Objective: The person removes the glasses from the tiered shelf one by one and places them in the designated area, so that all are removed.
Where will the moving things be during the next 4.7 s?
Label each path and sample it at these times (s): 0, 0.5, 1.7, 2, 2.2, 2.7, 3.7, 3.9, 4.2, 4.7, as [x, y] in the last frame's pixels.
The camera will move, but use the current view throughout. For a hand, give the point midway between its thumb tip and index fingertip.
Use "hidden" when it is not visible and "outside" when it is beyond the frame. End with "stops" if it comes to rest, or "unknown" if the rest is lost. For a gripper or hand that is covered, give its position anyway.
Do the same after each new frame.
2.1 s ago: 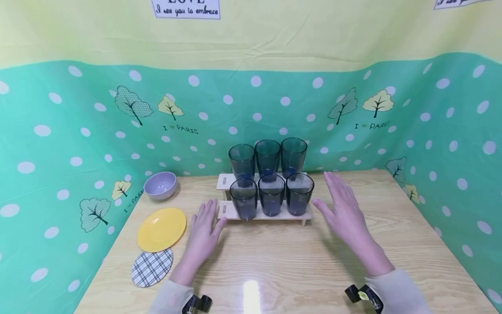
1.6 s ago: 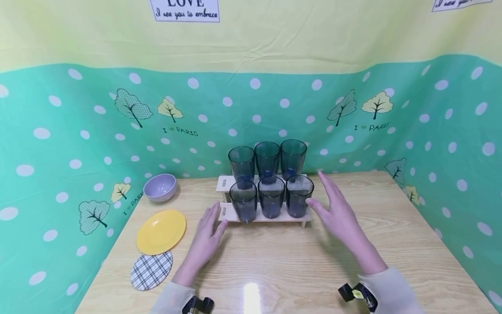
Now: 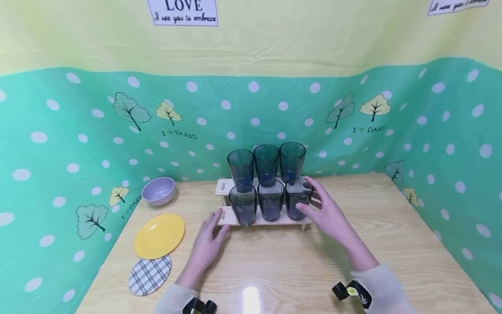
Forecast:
smoky gray glass: [298, 198] [298, 199] [318, 192] [328, 187] [331, 186] [328, 187] [324, 189] stops
right hand: [299, 191] [298, 192] [321, 183] [331, 178] [333, 176] [331, 178] [326, 182] [326, 182] [326, 182] [330, 177]

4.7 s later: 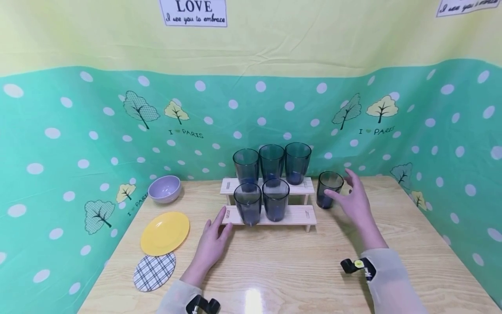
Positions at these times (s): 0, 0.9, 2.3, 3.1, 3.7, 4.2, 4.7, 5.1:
smoky gray glass: [275, 200] [275, 200] [275, 199] [275, 200] [277, 200] [296, 202] [325, 206] [349, 205]
right hand: [336, 178] [312, 173] [270, 191] [270, 191] [272, 193] [292, 195] [322, 196] [347, 195]

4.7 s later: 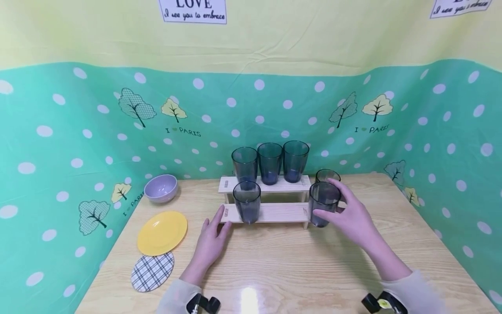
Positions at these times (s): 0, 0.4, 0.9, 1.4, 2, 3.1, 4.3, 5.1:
smoky gray glass: [323, 203] [346, 201] [361, 198] [361, 194] [355, 190] [349, 188] stops
right hand: [320, 194] [345, 192] [360, 188] [362, 185] [356, 181] [350, 179] [338, 173] [293, 180]

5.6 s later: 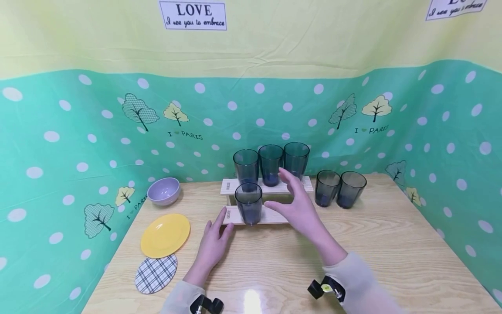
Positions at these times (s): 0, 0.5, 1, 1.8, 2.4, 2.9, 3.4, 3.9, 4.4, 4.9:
smoky gray glass: [249, 203] [249, 203] [249, 203] [249, 203] [249, 204] [250, 203] [249, 203] [255, 203] [273, 199] [295, 199]
right hand: [270, 186] [255, 190] [248, 194] [246, 197] [246, 198] [245, 197] [245, 197] [250, 197] [269, 193] [291, 192]

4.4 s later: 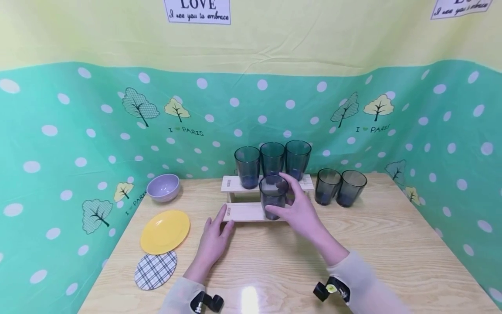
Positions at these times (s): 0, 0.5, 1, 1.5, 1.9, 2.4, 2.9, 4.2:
smoky gray glass: [274, 197] [295, 197] [319, 199] [347, 201] [365, 200] [378, 198] [383, 196] [376, 190]
right hand: [271, 190] [293, 190] [320, 190] [350, 191] [369, 190] [383, 189] [390, 186] [385, 183]

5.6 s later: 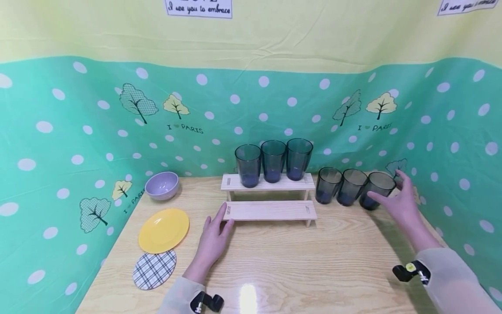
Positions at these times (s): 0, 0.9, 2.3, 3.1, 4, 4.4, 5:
dark teal glass: [298, 159] [298, 159] [298, 159] [299, 159] [304, 160] [312, 164] [327, 179]
right hand: [386, 179] [355, 159] [298, 145] [298, 146] [304, 149] [311, 152] [327, 165]

